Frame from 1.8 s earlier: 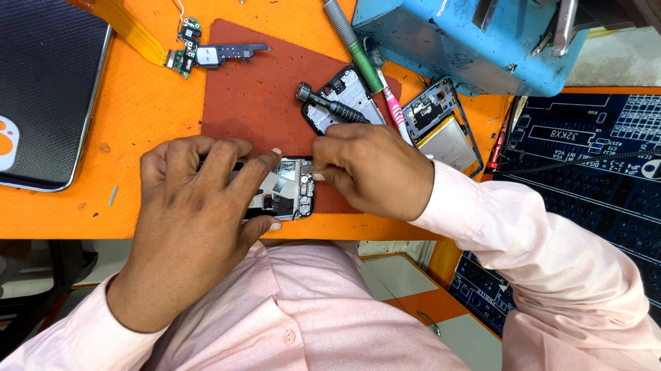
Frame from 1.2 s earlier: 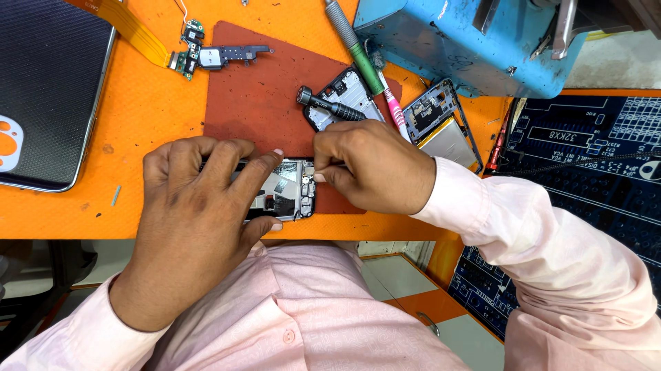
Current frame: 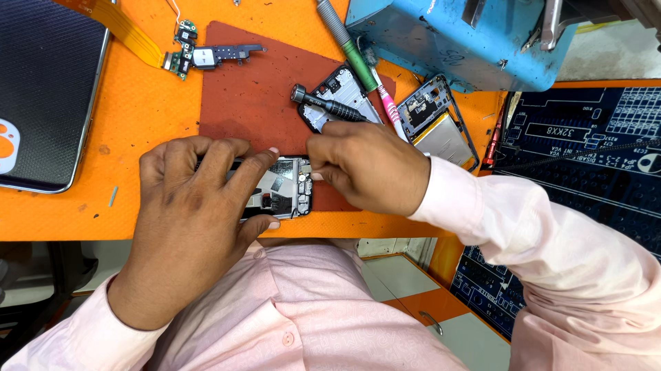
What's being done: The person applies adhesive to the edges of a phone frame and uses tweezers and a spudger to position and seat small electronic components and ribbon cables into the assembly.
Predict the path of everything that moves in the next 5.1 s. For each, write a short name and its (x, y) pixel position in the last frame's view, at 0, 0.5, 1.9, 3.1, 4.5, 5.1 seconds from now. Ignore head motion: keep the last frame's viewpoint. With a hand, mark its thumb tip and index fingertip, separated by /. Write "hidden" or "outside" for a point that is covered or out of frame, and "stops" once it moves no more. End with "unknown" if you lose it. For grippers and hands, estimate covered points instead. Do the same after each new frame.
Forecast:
white utility knife: hidden hidden hidden hidden (356, 202) (402, 199)
left hand: (269, 227)/(271, 158) (272, 228)/(272, 158) (273, 229)/(271, 155) (263, 175)/(263, 166) (319, 208)/(306, 208) (272, 137)/(246, 144)
right hand: (322, 178)/(323, 169) (323, 176)/(325, 169) (311, 194)/(307, 175) (321, 237)/(326, 227) (333, 199)/(329, 192) (408, 177)/(399, 168)

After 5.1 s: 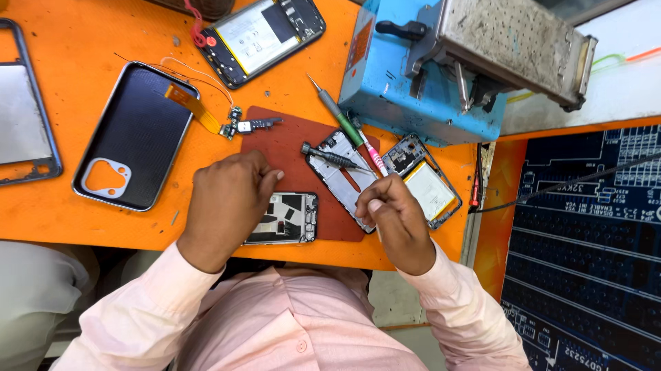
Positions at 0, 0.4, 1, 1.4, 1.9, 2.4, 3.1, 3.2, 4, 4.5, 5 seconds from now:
white utility knife: (376, 222) (380, 224) (361, 245) (385, 259) (357, 258) (342, 257) (292, 219) (272, 197) (295, 167) (359, 182) (357, 181)
left hand: (278, 176)/(260, 182) (284, 230)/(277, 196) (288, 256)/(277, 198) (288, 254)/(285, 196) (299, 256)/(288, 199) (316, 240)/(314, 240) (284, 202)/(314, 208) (268, 189)/(298, 196) (281, 186)/(302, 179) outside outside
right hand: (379, 204)/(372, 198) (377, 217)/(362, 205) (360, 241)/(355, 220) (381, 235)/(354, 223) (357, 241)/(346, 217) (341, 253)/(326, 236) (320, 209)/(315, 197) (328, 200)/(320, 190) (285, 180)/(282, 176) outside outside

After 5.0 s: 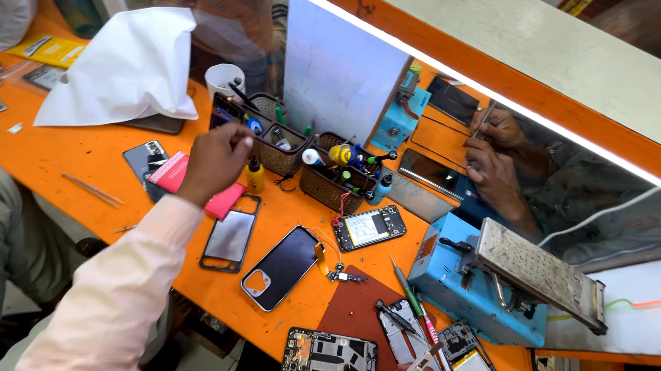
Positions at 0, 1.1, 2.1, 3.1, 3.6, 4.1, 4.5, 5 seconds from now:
white utility knife: (426, 358) (439, 370) (398, 293) hidden hidden (358, 288) (399, 341) (401, 354)
green-handled cutting pliers: (280, 115) hidden (395, 300) (427, 309) (425, 327) (422, 346) (431, 363) outside
left hand: (249, 141)/(249, 136) (303, 94)/(278, 88) (384, 284)/(392, 284) (354, 251)/(363, 245) unknown
right hand: (458, 168)/(459, 159) (470, 158)/(473, 160) (408, 353)/(398, 360) (457, 314)/(444, 300) unknown

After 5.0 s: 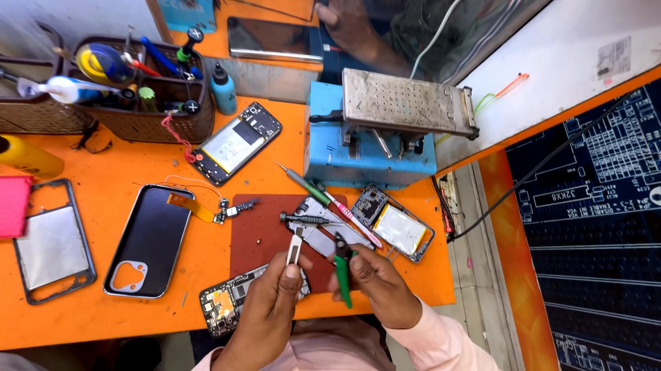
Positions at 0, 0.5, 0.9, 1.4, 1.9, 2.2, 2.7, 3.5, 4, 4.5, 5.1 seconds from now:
white utility knife: (291, 263) (302, 271) (306, 286) (306, 287) (306, 288) (308, 288) (326, 280) (419, 240) (427, 243) (390, 250) (285, 234)
green-handled cutting pliers: (343, 270) (356, 341) (352, 277) (352, 277) (350, 279) (350, 279) (361, 269) (437, 242) (487, 261) (463, 283) (378, 218)
left hand: (296, 267)/(306, 271) (304, 274)/(320, 262) (309, 292)/(316, 261) (309, 295)/(312, 265) (310, 298)/(314, 263) (310, 298)/(316, 262) (328, 289)/(332, 256) (423, 244)/(423, 225) (428, 248)/(429, 253) (390, 256)/(383, 274) (297, 242)/(302, 249)
right hand: (359, 260)/(332, 262) (352, 352)/(334, 324) (349, 281)/(340, 259) (345, 282)/(335, 258) (343, 283)/(333, 260) (344, 284)/(336, 265) (353, 272)/(348, 263) (431, 243)/(442, 246) (487, 247)/(483, 250) (483, 274)/(465, 277) (395, 230)/(375, 220)

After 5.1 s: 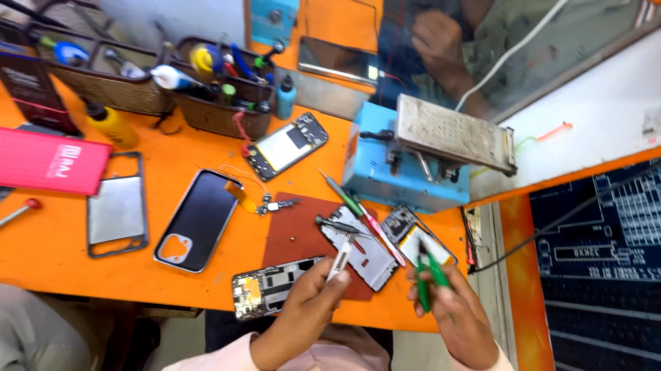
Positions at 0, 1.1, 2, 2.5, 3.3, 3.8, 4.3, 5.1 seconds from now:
opened phone chassis with orange-patched motherboard: (281, 288) (281, 288) (302, 323) (297, 324) stops
white utility knife: (337, 268) (314, 330) (389, 354) (371, 316) stops
left hand: (347, 279)/(349, 287) (320, 347)/(331, 346) (325, 344)/(312, 294) (327, 346)/(315, 294) (325, 348)/(320, 295) stops
right hand: (447, 291)/(425, 275) (320, 351)/(313, 308) (390, 346)/(378, 348) (359, 319)/(348, 300) (351, 321)/(342, 304) stops

